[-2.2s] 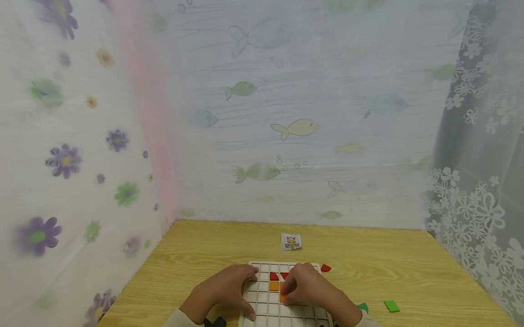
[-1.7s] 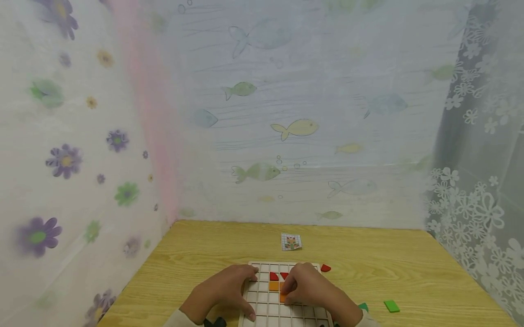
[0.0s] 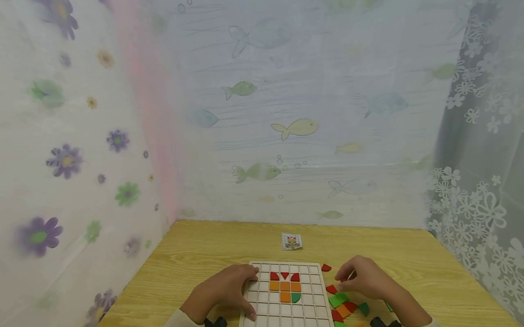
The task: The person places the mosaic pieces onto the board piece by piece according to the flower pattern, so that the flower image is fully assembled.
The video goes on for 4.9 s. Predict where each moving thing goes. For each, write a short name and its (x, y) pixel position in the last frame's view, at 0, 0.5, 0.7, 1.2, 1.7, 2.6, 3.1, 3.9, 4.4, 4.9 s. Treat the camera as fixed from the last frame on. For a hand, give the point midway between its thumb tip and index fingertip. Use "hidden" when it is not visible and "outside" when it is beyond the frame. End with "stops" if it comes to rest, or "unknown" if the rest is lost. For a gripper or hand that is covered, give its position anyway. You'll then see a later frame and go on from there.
teal quarter-circle tile: (363, 309) (363, 309) (363, 308) (366, 307) (360, 302) (318, 284) (293, 284) (275, 293) stops
right hand: (334, 284) (356, 302) (360, 306) (362, 308) (356, 301) (316, 283) (289, 284) (271, 292) stops

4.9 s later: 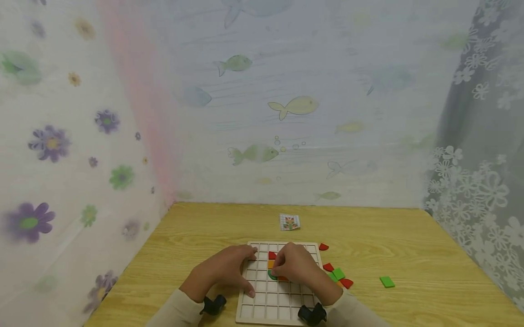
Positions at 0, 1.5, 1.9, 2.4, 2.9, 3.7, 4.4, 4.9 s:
light green square tile: (338, 273) (338, 273) (338, 273) (338, 273) (338, 273) (337, 271) (335, 268) (319, 274)
right hand: (270, 274) (304, 250) (325, 251) (332, 255) (336, 260) (338, 270) (334, 263) (319, 268)

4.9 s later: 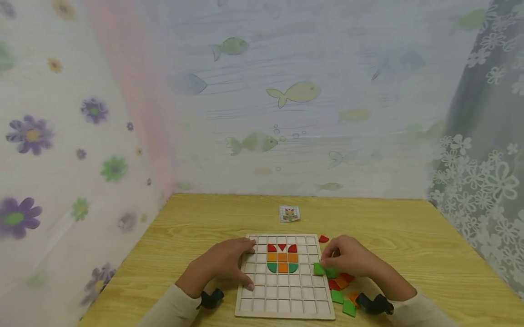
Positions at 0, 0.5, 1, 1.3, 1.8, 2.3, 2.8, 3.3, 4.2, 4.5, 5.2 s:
light green square tile: (319, 269) (309, 275) (307, 279) stops
right hand: (319, 263) (309, 269) (305, 273) (306, 274) (305, 275) (305, 276) (311, 263) (321, 253) (327, 261) (327, 259) (319, 255)

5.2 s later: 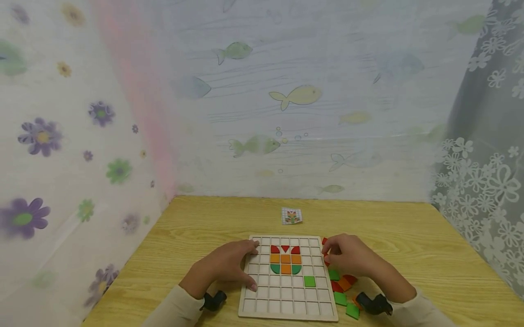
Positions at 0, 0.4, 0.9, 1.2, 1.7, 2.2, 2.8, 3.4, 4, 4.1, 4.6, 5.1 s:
red quarter-circle tile: (326, 258) (318, 266) (308, 270) (303, 273) (298, 279) (298, 281) stops
light green square tile: (334, 274) (334, 274) (334, 274) (334, 274) (334, 274) (334, 274) (334, 274) (334, 274) (334, 274) (334, 274) (333, 272) (329, 265)
right hand: (321, 257) (314, 262) (304, 267) (299, 270) (295, 276) (295, 280) (296, 280) (308, 272) (329, 270) (330, 273) (331, 273) (327, 265)

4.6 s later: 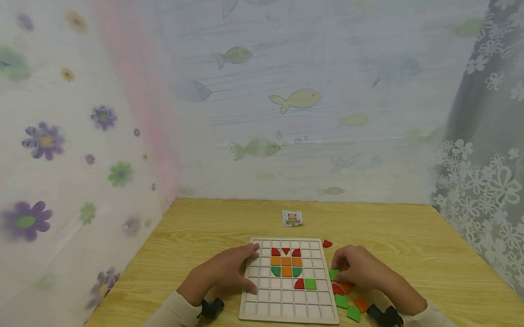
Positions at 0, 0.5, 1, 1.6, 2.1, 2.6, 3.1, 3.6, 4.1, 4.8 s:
light green square tile: (333, 274) (329, 267) (311, 266) (292, 273) (287, 282) stops
right hand: (332, 275) (327, 267) (307, 265) (289, 271) (283, 281) (283, 283) (283, 283) (284, 284) (288, 281) (316, 245)

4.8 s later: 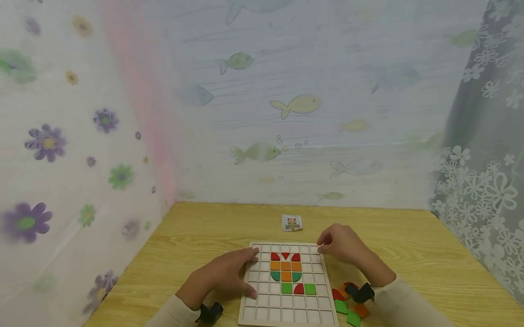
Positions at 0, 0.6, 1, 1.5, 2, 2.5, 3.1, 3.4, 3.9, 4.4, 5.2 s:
red quarter-circle tile: (326, 248) (325, 248) (327, 245) (326, 241) (320, 246) (312, 252) (302, 258) (296, 260) (289, 266) (284, 274) (279, 283)
right hand: (316, 249) (323, 250) (326, 248) (322, 243) (315, 242) (306, 248) (297, 255) (293, 258) (285, 264) (279, 271) (274, 280)

